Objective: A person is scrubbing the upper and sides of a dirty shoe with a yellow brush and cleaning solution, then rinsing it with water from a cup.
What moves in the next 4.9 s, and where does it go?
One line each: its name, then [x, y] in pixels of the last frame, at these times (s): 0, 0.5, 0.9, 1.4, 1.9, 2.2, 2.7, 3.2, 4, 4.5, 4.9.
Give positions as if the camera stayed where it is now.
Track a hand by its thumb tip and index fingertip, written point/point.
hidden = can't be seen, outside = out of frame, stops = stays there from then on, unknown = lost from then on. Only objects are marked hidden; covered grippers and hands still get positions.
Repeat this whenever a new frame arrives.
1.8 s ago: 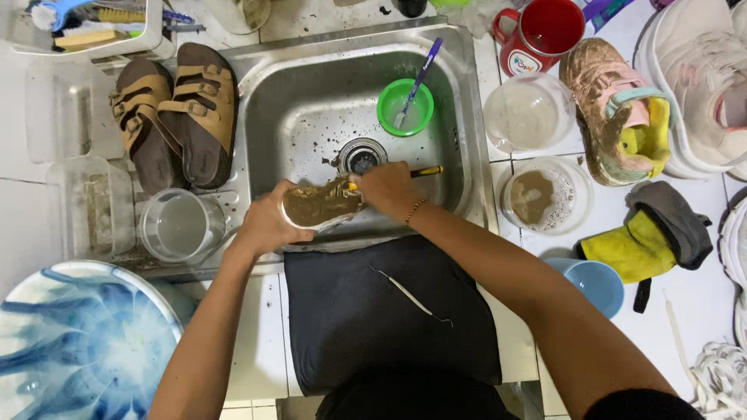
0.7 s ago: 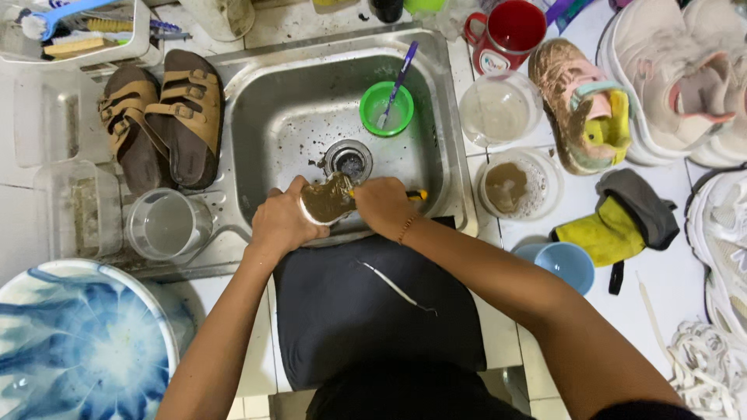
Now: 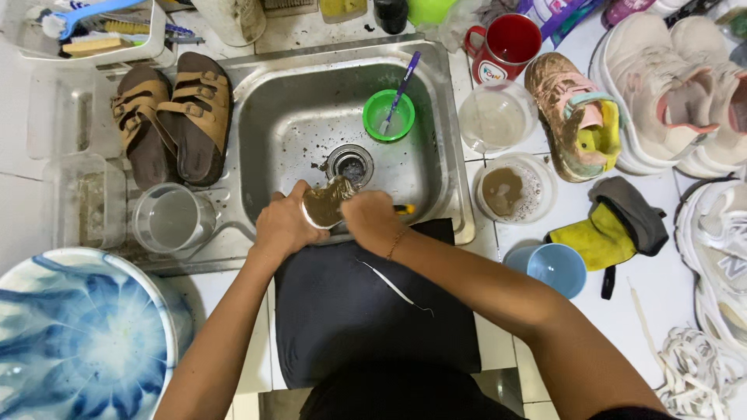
small shoe with muddy brown sole: [328, 202] [329, 205] [323, 205] [304, 185] stops
yellow scrubbing brush: [378, 207] [383, 207] [376, 183] [367, 180] [350, 187] [352, 189] [348, 190] [361, 185] [359, 187] [384, 188] [357, 198]
left hand: [329, 232]/[310, 194] [331, 234]/[310, 197] [312, 235]/[298, 190] [280, 214]/[280, 170] [281, 215]/[282, 170] stops
right hand: [352, 211]/[360, 219] [359, 208]/[365, 221] [342, 181]/[358, 192] [347, 190]/[334, 177] [335, 196]/[320, 180] [337, 198]/[320, 183] [332, 194]/[321, 184] [335, 193]/[331, 189] [340, 193]/[344, 195] [354, 192]/[364, 196] [331, 203]/[337, 182]

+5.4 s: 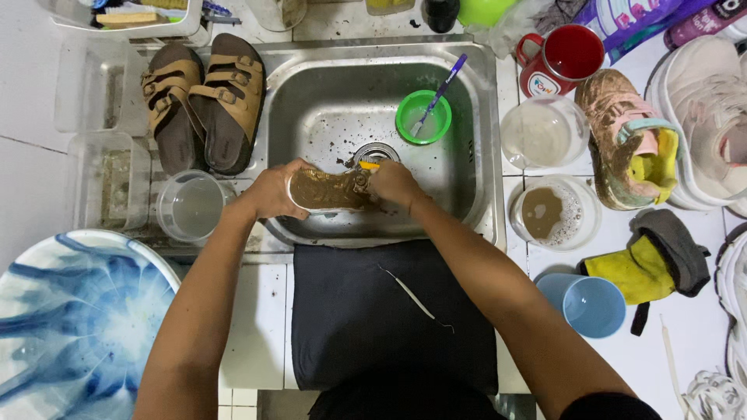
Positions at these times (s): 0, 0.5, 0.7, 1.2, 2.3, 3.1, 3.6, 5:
yellow scrubbing brush: [389, 177] [382, 198] [391, 181] [384, 196] [380, 202] [403, 197] [395, 195] [420, 199]
right hand: [369, 179]/[374, 182] [365, 194]/[370, 196] [370, 181]/[374, 185] [363, 189]/[368, 196] [358, 193]/[364, 200] [381, 202]/[380, 188] [373, 199]/[368, 184] [389, 203]/[383, 187]

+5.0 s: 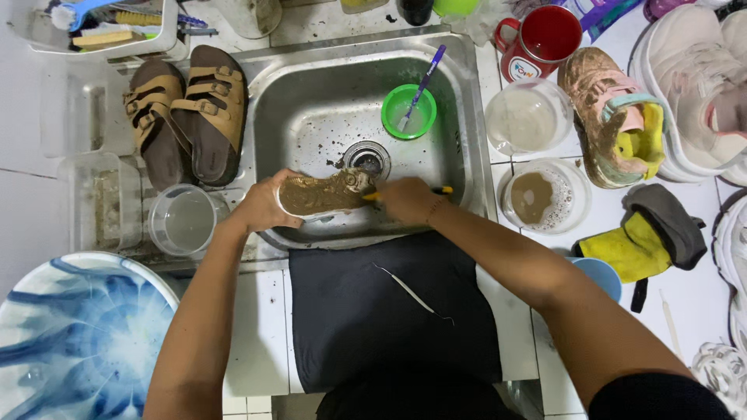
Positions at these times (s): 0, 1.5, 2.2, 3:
yellow scrubbing brush: [407, 194] [366, 197] [358, 188] [371, 200]
right hand: [376, 200]/[370, 185] [346, 207]/[339, 191] [338, 199]/[338, 189] [347, 204]/[345, 190]

